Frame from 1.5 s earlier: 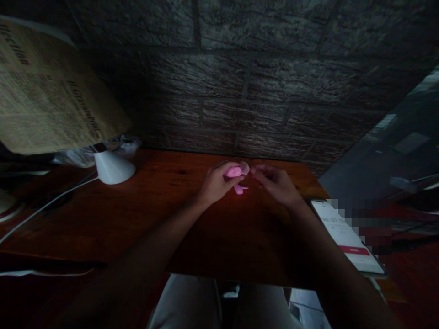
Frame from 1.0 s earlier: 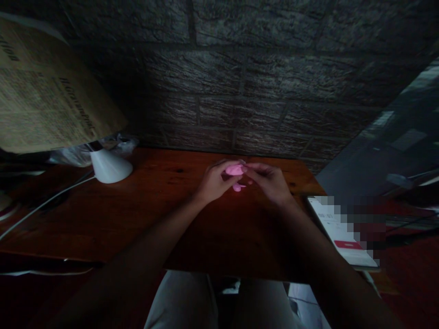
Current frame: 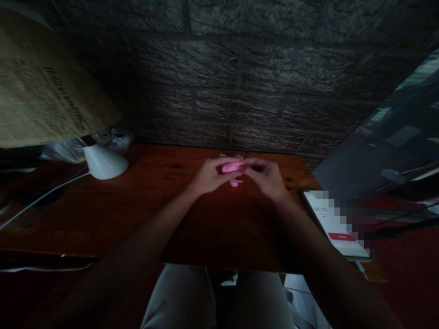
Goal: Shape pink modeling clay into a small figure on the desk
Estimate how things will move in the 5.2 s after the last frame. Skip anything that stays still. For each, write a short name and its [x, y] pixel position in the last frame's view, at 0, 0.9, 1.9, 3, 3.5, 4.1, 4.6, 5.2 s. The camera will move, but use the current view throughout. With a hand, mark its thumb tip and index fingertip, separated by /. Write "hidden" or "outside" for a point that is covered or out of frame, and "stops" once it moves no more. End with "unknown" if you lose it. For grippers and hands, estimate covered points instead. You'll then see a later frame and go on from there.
pink clay lump: [231, 166] [227, 167] [223, 173] [202, 162] [197, 164] stops
left hand: [240, 174]/[241, 161] [237, 171]/[241, 162] [233, 176]/[236, 172] [205, 165]/[206, 159] [243, 171]/[244, 157] [244, 172]/[244, 166] [241, 169]/[240, 168] [239, 167]/[241, 164]
right hand: [237, 166]/[237, 166] [235, 168]/[232, 162] [239, 163]/[238, 161] [242, 158]/[236, 162] [241, 158]/[239, 159] [237, 159]/[238, 166] [236, 160]/[236, 168] [236, 165]/[238, 167]

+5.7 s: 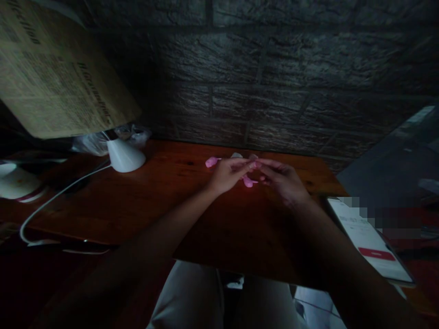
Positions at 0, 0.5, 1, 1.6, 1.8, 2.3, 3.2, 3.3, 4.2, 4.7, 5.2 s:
left hand: [253, 166]/[258, 164] [257, 165]/[253, 165] [254, 164]/[254, 161] [251, 158]/[253, 160] [250, 157]/[253, 160] [255, 162]/[257, 163] [245, 154]/[244, 153] [252, 160]/[251, 158] [217, 159]/[220, 162] [214, 155]/[221, 154] [223, 155]/[224, 158]

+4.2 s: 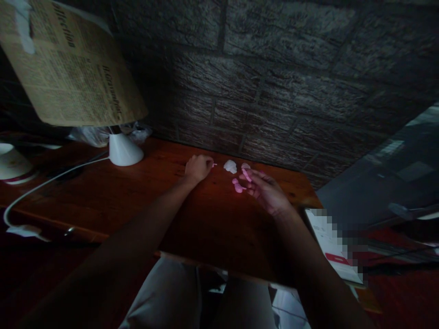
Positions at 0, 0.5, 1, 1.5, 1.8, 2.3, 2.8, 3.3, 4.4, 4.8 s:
left hand: [213, 164]/[216, 167] [211, 160]/[217, 159] [219, 161]/[220, 164] [228, 171]/[220, 173] [222, 164]/[223, 169] [225, 170]/[225, 166] [249, 185]/[250, 172] [245, 173]/[246, 173] [245, 170]/[247, 178] [247, 174]/[254, 168]

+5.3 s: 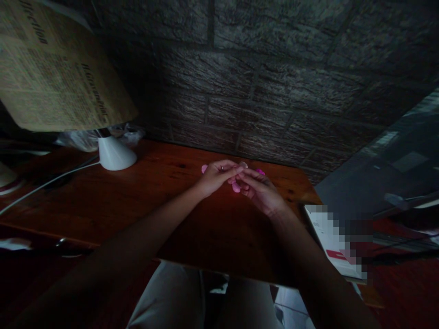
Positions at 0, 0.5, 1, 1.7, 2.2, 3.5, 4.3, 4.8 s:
small pink clay strip: [242, 171] [239, 169] [243, 168] [239, 164] [238, 163] [234, 159] [226, 159] [235, 165]
pink clay figure: [236, 186] [236, 186] [236, 186] [236, 186] [236, 186] [236, 186] [241, 170] [243, 170]
left hand: [244, 167]/[243, 171] [242, 166]/[245, 168] [243, 166]/[247, 170] [244, 165]/[251, 166] [244, 166]/[245, 172] [238, 159]/[239, 163] [233, 162]/[232, 163] [242, 169]/[238, 169]
right hand: [238, 174]/[236, 171] [240, 172]/[236, 174] [238, 173]/[235, 173] [239, 172]/[235, 173] [239, 171]/[238, 170] [248, 164]/[246, 170] [236, 179]/[240, 163] [238, 178]/[247, 155]

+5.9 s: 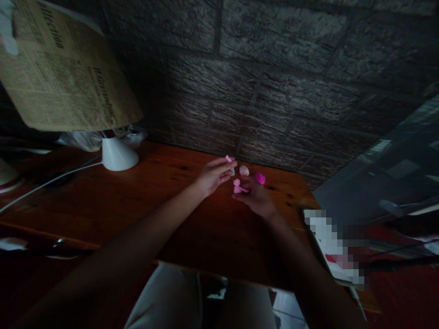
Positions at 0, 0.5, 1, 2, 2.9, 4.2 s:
small pink clay strip: [228, 159] [233, 166] [237, 167] hidden [240, 172] [244, 172]
pink clay figure: [237, 186] [240, 191] [237, 192] [238, 198] [242, 200] [242, 200]
left hand: [237, 165]/[234, 162] [235, 162]/[236, 163] [239, 166]/[239, 163] [238, 163]/[239, 162] [241, 164]/[243, 169] [245, 175]/[243, 171]
right hand: [232, 197]/[237, 180] [233, 200]/[235, 180] [231, 202]/[233, 187] [228, 210]/[230, 193] [244, 177]/[240, 178] [246, 174]/[243, 173]

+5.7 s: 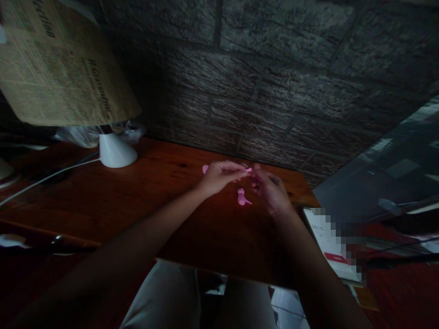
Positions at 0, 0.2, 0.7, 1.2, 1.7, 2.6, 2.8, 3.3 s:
right hand: [253, 165]/[248, 171] [249, 168]/[247, 172] [247, 171]/[247, 170] [248, 170]/[247, 167] [248, 171]/[248, 168] [249, 170]/[246, 176] [248, 173]/[246, 178] [244, 171]/[243, 178]

